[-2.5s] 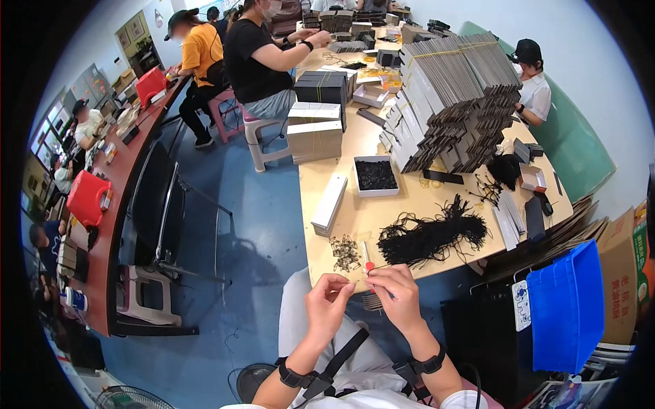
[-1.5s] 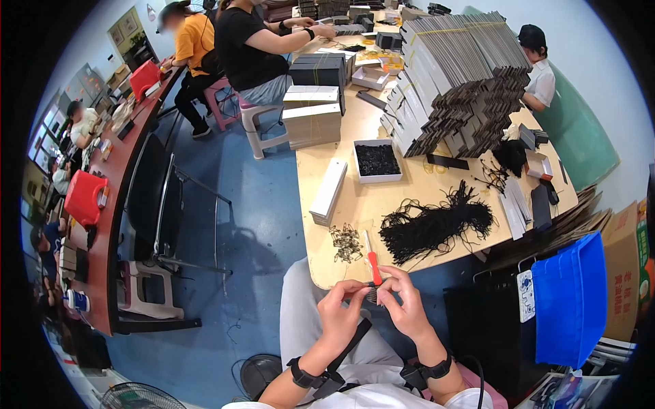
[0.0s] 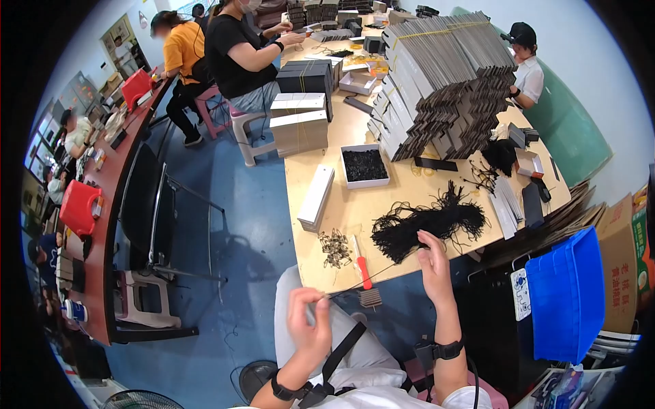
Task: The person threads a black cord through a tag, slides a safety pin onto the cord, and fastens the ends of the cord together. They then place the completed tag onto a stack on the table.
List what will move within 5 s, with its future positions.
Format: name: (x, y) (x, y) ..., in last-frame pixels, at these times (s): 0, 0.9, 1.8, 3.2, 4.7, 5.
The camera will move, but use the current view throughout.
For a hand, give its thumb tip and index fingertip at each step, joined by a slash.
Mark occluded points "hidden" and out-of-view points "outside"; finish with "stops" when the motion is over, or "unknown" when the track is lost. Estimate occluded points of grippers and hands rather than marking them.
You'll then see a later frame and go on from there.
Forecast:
black cord: (374, 276) (333, 300) (377, 341) (382, 340) (374, 330) (372, 330)
small safety pin: (326, 297) (287, 303) hidden hidden hidden hidden
left hand: (324, 299)/(323, 300) (285, 303)/(286, 303) (372, 341)/(373, 337) (381, 341)/(381, 342) (376, 335)/(379, 331) (375, 336)/(376, 333)
right hand: (420, 249)/(421, 234) (386, 298)/(387, 297) (386, 343)/(387, 337) (384, 339)/(384, 336) (384, 331)/(384, 328) (382, 332)/(383, 329)

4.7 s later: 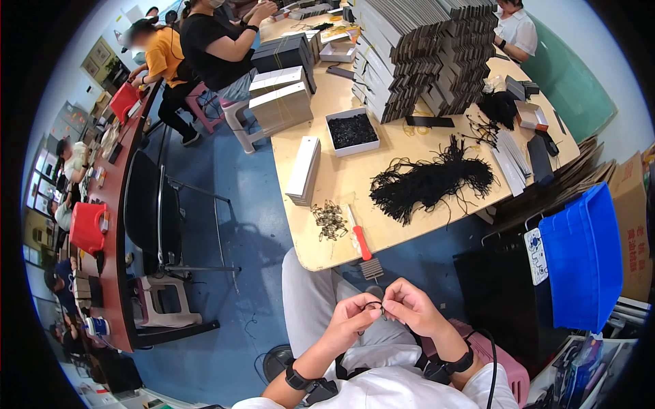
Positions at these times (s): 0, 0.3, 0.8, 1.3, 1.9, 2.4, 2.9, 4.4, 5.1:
black cord: (375, 304) (372, 304) (374, 305) (370, 298) (374, 295) (375, 293) (380, 293) (371, 310) (367, 327)
left hand: (377, 310)/(381, 304) (375, 311)/(378, 307) (370, 310)/(376, 309) (372, 304)/(374, 298) (373, 296)/(371, 291) (373, 295)/(375, 294) (374, 294)/(377, 292) (339, 304)/(337, 297) (343, 298)/(340, 299)
right hand: (384, 304)/(385, 301) (383, 306)/(385, 302) (380, 309)/(385, 304) (381, 304)/(381, 296) (385, 295)/(386, 292) (386, 299)/(383, 289) (392, 297)/(389, 289) (406, 311)/(405, 306) (400, 335)/(400, 330)

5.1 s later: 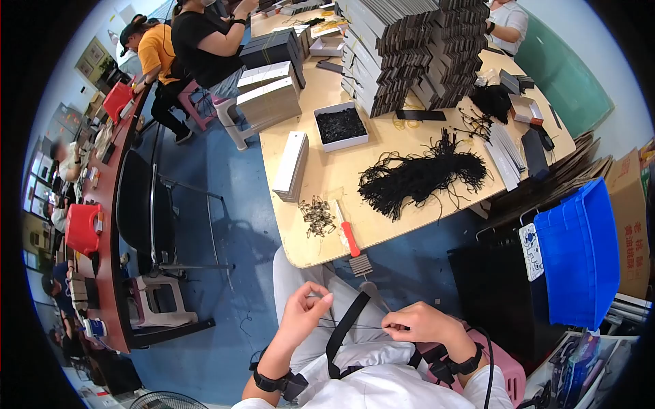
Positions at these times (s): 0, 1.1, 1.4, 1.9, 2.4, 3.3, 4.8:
black cord: (356, 325) (375, 273) (370, 280) (374, 289) (376, 288) (377, 286) (360, 291)
left hand: (331, 296)/(329, 297) (355, 279)/(357, 272) (354, 282)/(359, 276) (361, 291)/(364, 289) (361, 287)/(362, 284) (360, 292)/(357, 289) (349, 289)/(355, 279)
right hand: (390, 333)/(390, 328) (394, 276)/(395, 272) (382, 286)/(382, 284) (384, 291)/(384, 290) (386, 299)/(386, 297) (394, 302)/(393, 298) (361, 327)/(352, 322)

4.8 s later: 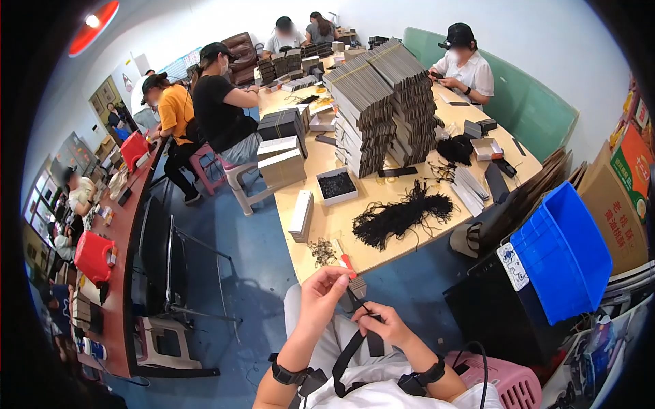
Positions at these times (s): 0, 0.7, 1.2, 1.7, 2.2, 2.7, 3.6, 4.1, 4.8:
black cord: (358, 300) (346, 287) (339, 284) (330, 284) (333, 288) (313, 270) (447, 175) (447, 175) hidden
grey and black paper tag: (376, 340) (379, 324) (369, 318) (365, 317) (361, 309) (359, 282) (460, 194) stops
left hand: (347, 277)/(351, 271) (330, 261)/(331, 255) (322, 256)/(322, 254) (309, 257)/(305, 254) (310, 264)/(308, 261) (283, 254)/(280, 251) (324, 275)/(318, 260) (327, 276)/(324, 265) (312, 262)/(311, 254)
right hand: (360, 319)/(353, 319) (370, 297)/(351, 315) (363, 295)/(344, 305) (358, 309)/(338, 303) (354, 321)/(352, 298) (367, 299)/(367, 282) (471, 203)/(473, 200) (470, 208)/(477, 202) (469, 204)/(478, 193)

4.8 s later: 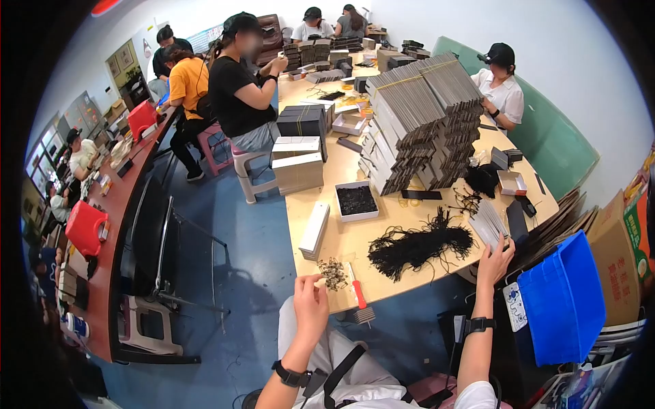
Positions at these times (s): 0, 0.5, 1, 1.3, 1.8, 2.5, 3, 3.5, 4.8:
black cord: hidden hidden hidden hidden (414, 259) (370, 290) (351, 309) (350, 309) (340, 291)
small safety pin: hidden hidden hidden hidden (316, 273) (316, 279) (342, 310) (347, 311) (290, 302)
left hand: (322, 287)/(322, 278) (317, 277)/(319, 267) (319, 273)/(315, 271) (316, 273)/(312, 271) (316, 276)/(312, 275) (318, 282)/(314, 282) (342, 312)/(338, 312) (347, 316)/(342, 315) (290, 302)/(290, 305)
right hand: (490, 244)/(501, 234) (418, 267)/(416, 263) (414, 272)/(413, 268) (410, 275)/(411, 270) (418, 263)/(417, 260) (379, 291)/(381, 287) (358, 314)/(357, 304) (358, 313)/(355, 304) (410, 282)/(397, 271)

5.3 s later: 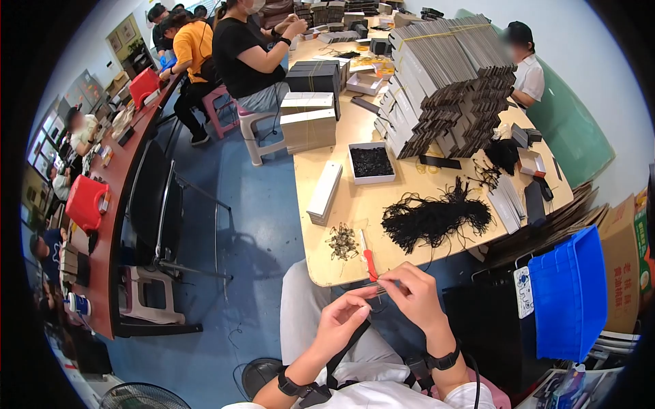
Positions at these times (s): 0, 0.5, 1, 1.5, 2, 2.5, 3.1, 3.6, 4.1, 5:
black cord: (375, 292) (378, 315) (383, 315) (387, 325) (387, 333) (386, 322) (370, 319) (375, 316) (373, 320) (369, 326)
left hand: (368, 309)/(369, 308) (360, 305)/(362, 302) (380, 325)/(383, 323) (381, 324)/(381, 318) (384, 327)/(385, 324) (385, 325)/(383, 327) (370, 312)/(377, 310) (383, 319)/(382, 314) (378, 326)/(379, 321) (365, 327)/(369, 326)
right hand: (385, 283)/(384, 278) (390, 329)/(391, 324) (387, 314)/(386, 311) (388, 322)/(388, 319) (388, 328)/(386, 323) (387, 322)/(390, 320) (387, 311)/(389, 309) (388, 314)/(389, 312) (382, 318)/(381, 316) (374, 326)/(379, 321)

